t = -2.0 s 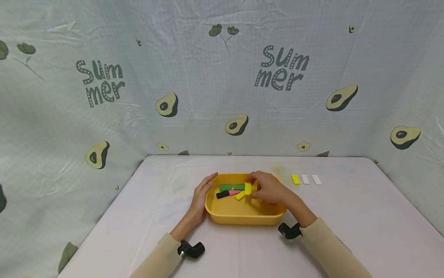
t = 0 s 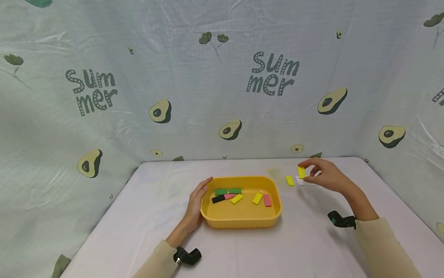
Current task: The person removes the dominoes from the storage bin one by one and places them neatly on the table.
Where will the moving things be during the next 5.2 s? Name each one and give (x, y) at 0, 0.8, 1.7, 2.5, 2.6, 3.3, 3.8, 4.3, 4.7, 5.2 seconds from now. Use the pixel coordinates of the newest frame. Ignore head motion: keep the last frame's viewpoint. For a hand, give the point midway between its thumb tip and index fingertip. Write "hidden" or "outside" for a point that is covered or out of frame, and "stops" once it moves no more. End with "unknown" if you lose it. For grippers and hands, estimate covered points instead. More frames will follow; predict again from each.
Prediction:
yellow domino: (302, 172) (321, 173) (322, 182) stops
right hand: (297, 173) (316, 174) (320, 181) (320, 179) (320, 179) (305, 164) (267, 168) (238, 186) (236, 190) (235, 198)

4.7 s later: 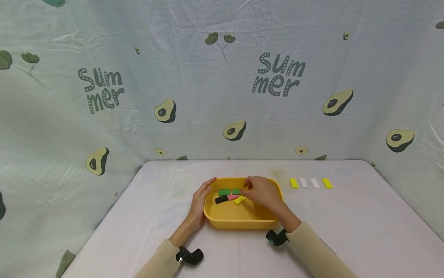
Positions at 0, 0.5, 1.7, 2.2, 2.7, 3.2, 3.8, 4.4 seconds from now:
right hand: (240, 191) (238, 199) (241, 198) (239, 199) stops

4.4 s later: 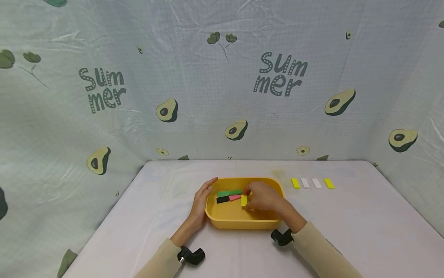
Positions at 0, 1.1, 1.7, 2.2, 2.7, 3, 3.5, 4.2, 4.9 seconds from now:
yellow domino: (244, 200) (249, 192) (255, 186) (259, 183) (277, 178) (293, 177) (316, 177) (340, 176) (343, 183)
right hand: (240, 202) (246, 194) (252, 188) (256, 185) (274, 180) (290, 179) (311, 177) (335, 176) (341, 183)

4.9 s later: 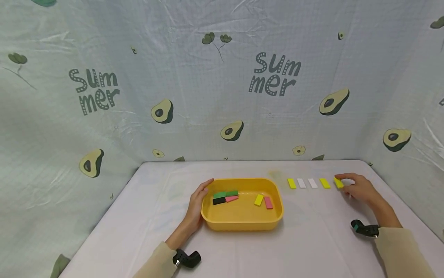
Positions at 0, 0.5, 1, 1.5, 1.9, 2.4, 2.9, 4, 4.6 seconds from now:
right hand: (337, 183) (336, 183) (337, 183) (336, 183) (336, 183) (336, 184) (337, 183) (308, 157) (263, 165)

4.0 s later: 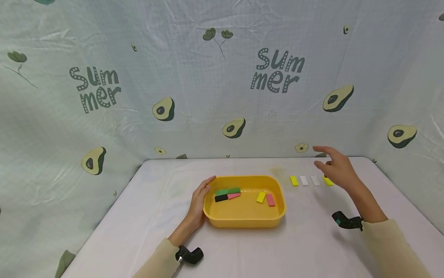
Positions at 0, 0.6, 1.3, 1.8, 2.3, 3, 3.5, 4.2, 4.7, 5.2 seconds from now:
green domino: (234, 191) (234, 191) (234, 191) (234, 191) (237, 193) (242, 198) stops
right hand: (311, 155) (265, 163) (236, 189) (234, 194) (236, 196) (237, 200) stops

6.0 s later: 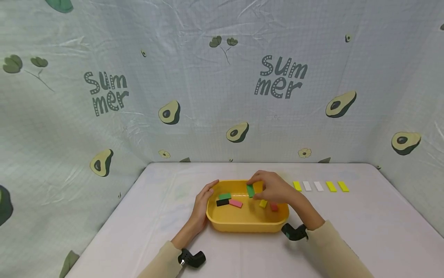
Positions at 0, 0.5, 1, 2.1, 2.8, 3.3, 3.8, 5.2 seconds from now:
green domino: (250, 191) (259, 186) (286, 182) (303, 199) (302, 203) stops
right hand: (247, 192) (256, 187) (283, 184) (299, 200) (298, 203) (298, 202) (289, 190) (234, 200)

